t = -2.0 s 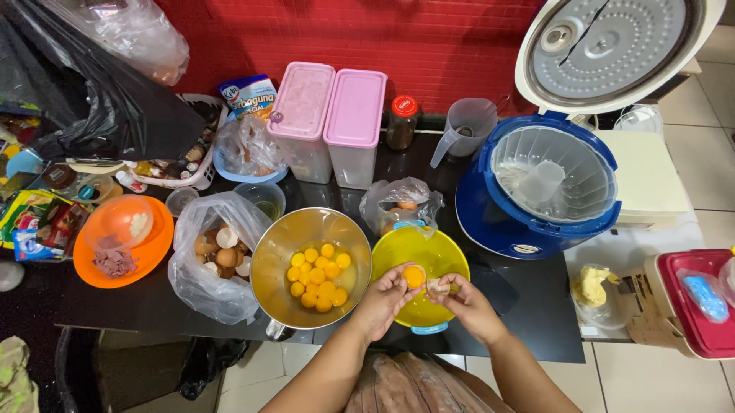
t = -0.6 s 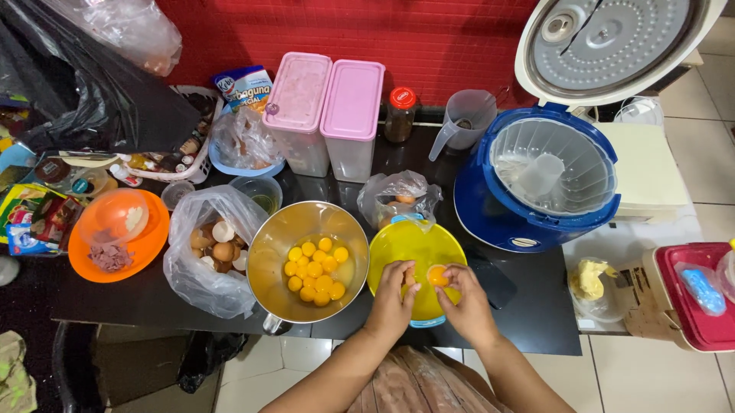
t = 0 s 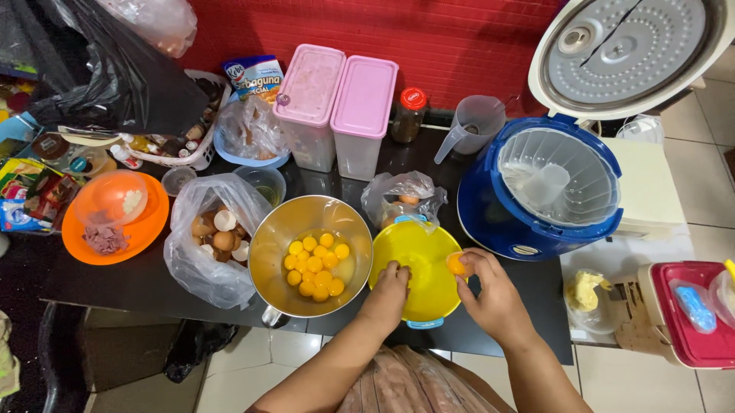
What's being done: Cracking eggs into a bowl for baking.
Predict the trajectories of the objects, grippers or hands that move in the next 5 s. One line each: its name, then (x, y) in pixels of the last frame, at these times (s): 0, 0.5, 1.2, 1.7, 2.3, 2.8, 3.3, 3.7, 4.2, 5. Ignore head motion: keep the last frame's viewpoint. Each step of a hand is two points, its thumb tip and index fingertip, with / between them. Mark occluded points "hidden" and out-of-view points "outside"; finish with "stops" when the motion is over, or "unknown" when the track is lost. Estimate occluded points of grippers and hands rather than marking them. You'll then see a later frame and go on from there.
brown eggshell half: (403, 274) (408, 269) (422, 269) (399, 273) (270, 250) (242, 226) hidden hidden hidden hidden
brown eggshell half: (459, 265) (453, 267) (442, 273) (454, 270) (341, 265) (288, 237) hidden hidden hidden hidden
left hand: (406, 291)/(409, 270) (414, 274)/(429, 263) (427, 281)/(427, 277) (408, 279)/(411, 275) (282, 254)/(274, 237) (247, 234)/(235, 227) (247, 259)/(240, 247) (246, 250)/(241, 238) (282, 247)/(279, 223) (327, 269)/(330, 252)
right hand: (459, 280)/(464, 256) (455, 282)/(453, 260) (442, 288)/(444, 268) (454, 286)/(456, 264) (352, 276)/(341, 255) (291, 247)/(282, 229) (262, 220)/(261, 216) (288, 206)/(265, 190) (419, 210)/(400, 196) (418, 201)/(416, 198)

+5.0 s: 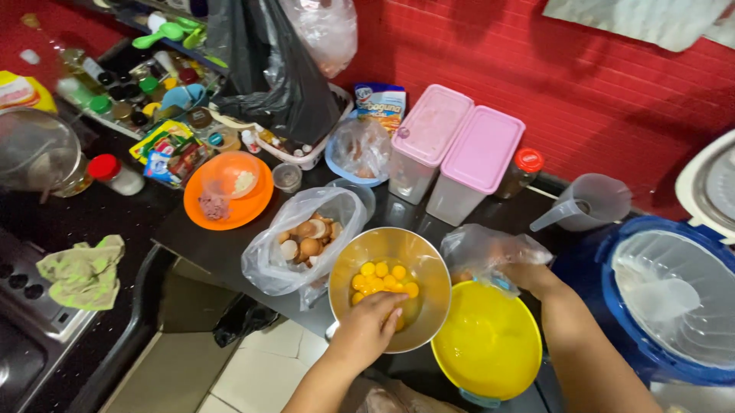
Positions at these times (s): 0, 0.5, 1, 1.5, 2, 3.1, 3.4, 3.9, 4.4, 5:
brown egg: hidden (448, 317) (454, 323) (486, 340) (496, 343) (494, 344) (497, 342) (503, 343) (504, 343) (494, 345)
left hand: (399, 313)/(406, 296) (408, 315)/(415, 303) (411, 316)/(419, 303) (485, 346)/(490, 323) (495, 349)/(495, 331) (477, 340)/(488, 327) (476, 337)/(490, 325) (476, 332)/(492, 318) (478, 333)/(492, 319) (482, 346)/(491, 327)
right hand: (494, 260)/(492, 255) (447, 339)/(445, 305) (447, 342)/(449, 302) (505, 332)/(484, 325) (496, 352)/(495, 332) (509, 352)/(501, 332) (506, 357)/(508, 336) (523, 371)/(525, 338) (512, 367)/(523, 343) (491, 359)/(498, 335)

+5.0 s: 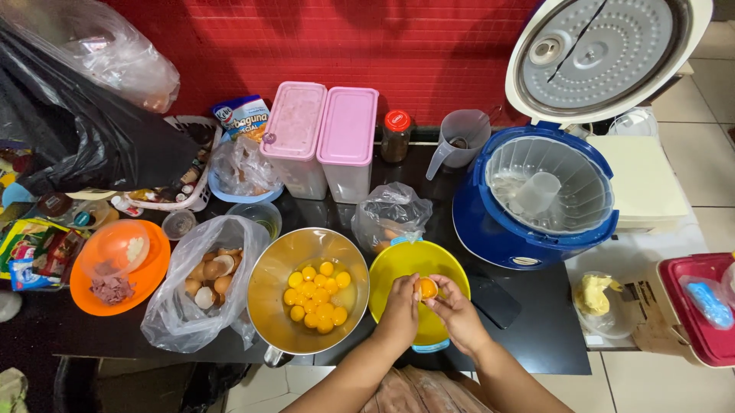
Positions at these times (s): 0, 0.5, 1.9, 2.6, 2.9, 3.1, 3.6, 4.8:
brown egg: (426, 289) (443, 275) (423, 286) (446, 278) (433, 285) (424, 286) (425, 286) (387, 272)
left hand: (416, 295)/(417, 275) (404, 310)/(412, 285) (417, 284)/(411, 272) (414, 291)/(408, 273) (419, 284)/(423, 279) (414, 279)/(424, 277) (417, 287)/(413, 274) (355, 297)/(345, 268)
right hand: (429, 302)/(428, 279) (445, 291)/(446, 266) (429, 300)/(427, 276) (450, 292)/(443, 266) (440, 298)/(432, 272) (441, 301)/(426, 277) (431, 299)/(428, 275) (400, 282)/(387, 260)

